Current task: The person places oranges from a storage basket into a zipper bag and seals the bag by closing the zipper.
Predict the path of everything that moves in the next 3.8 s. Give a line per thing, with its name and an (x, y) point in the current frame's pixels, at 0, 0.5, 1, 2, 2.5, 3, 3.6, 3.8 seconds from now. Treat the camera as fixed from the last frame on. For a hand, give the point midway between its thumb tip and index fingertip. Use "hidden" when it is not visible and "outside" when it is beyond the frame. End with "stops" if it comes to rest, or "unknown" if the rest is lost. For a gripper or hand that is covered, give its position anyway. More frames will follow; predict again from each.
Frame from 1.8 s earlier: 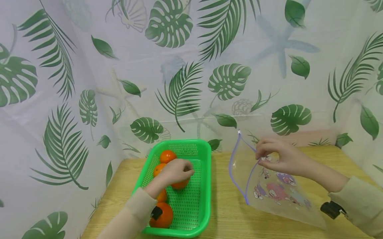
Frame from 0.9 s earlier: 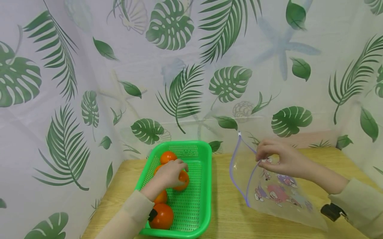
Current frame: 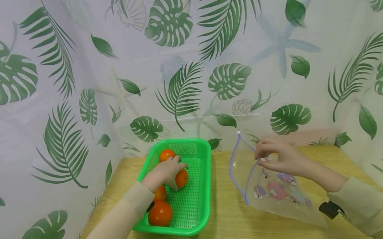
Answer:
orange: (179, 178) (179, 178) (179, 179) (179, 179) (181, 175) (183, 171) (190, 166) (194, 164)
left hand: (189, 174) (191, 174) (190, 175) (187, 176) (191, 174) (194, 173) (198, 165) (202, 163)

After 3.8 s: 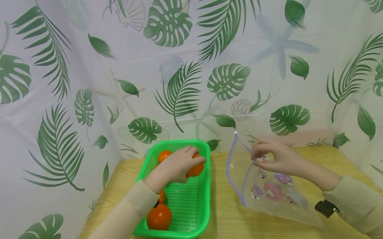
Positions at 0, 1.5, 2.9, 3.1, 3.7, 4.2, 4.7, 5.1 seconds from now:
orange: (194, 165) (227, 163) (232, 175) (233, 175) (264, 181) (263, 182) (265, 182) (270, 183)
clear zipper bag with cartoon print: (269, 184) (267, 183) (266, 175) (265, 174) (264, 181) (263, 180) (265, 180) (267, 179)
left hand: (202, 164) (232, 163) (236, 170) (235, 170) (232, 169) (222, 171) (213, 172) (206, 173)
right hand: (254, 159) (252, 158) (253, 154) (253, 154) (255, 153) (257, 152) (259, 152) (262, 150)

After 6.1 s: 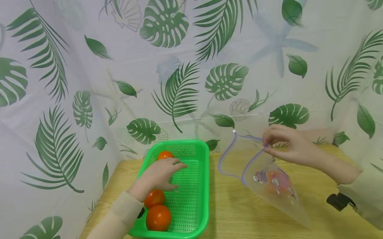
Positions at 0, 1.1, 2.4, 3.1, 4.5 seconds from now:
left hand: (189, 172) (179, 167) (174, 171) stops

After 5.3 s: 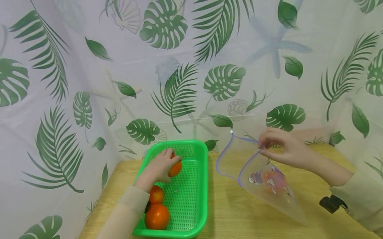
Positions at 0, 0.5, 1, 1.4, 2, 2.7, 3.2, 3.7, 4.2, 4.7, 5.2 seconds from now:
orange: (172, 167) (180, 164) (186, 163) (188, 162) (197, 160) (210, 160) (220, 160) (228, 163) (231, 169) (233, 172) (271, 198)
clear zipper bag with cartoon print: (265, 177) (265, 178) (265, 178) (265, 178) (265, 178) (264, 178) (265, 178) (264, 177) (266, 178) (266, 181) (266, 185)
left hand: (182, 164) (189, 162) (195, 161) (197, 159) (204, 159) (215, 159) (225, 158) (231, 161) (235, 168) (238, 171) (233, 166)

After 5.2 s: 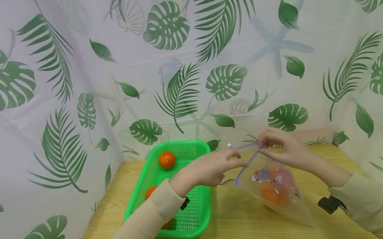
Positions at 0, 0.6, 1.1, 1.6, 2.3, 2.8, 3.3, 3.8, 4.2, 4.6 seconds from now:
orange: (274, 195) (290, 198) stops
left hand: (235, 164) (233, 165) (228, 169) (222, 168) (214, 168) (208, 168) (202, 167) (196, 165) (191, 163) (187, 160)

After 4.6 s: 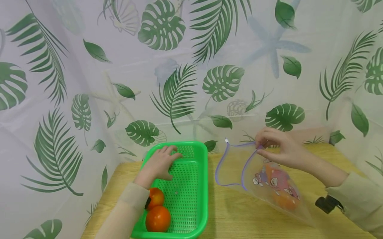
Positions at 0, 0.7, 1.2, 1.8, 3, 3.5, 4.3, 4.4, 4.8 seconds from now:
orange: (164, 161) (164, 161) (164, 161) (165, 161) (165, 164) (167, 165) (171, 162) stops
left hand: (184, 162) (181, 162) (180, 160) (179, 156) (175, 157) (178, 160) (182, 160) stops

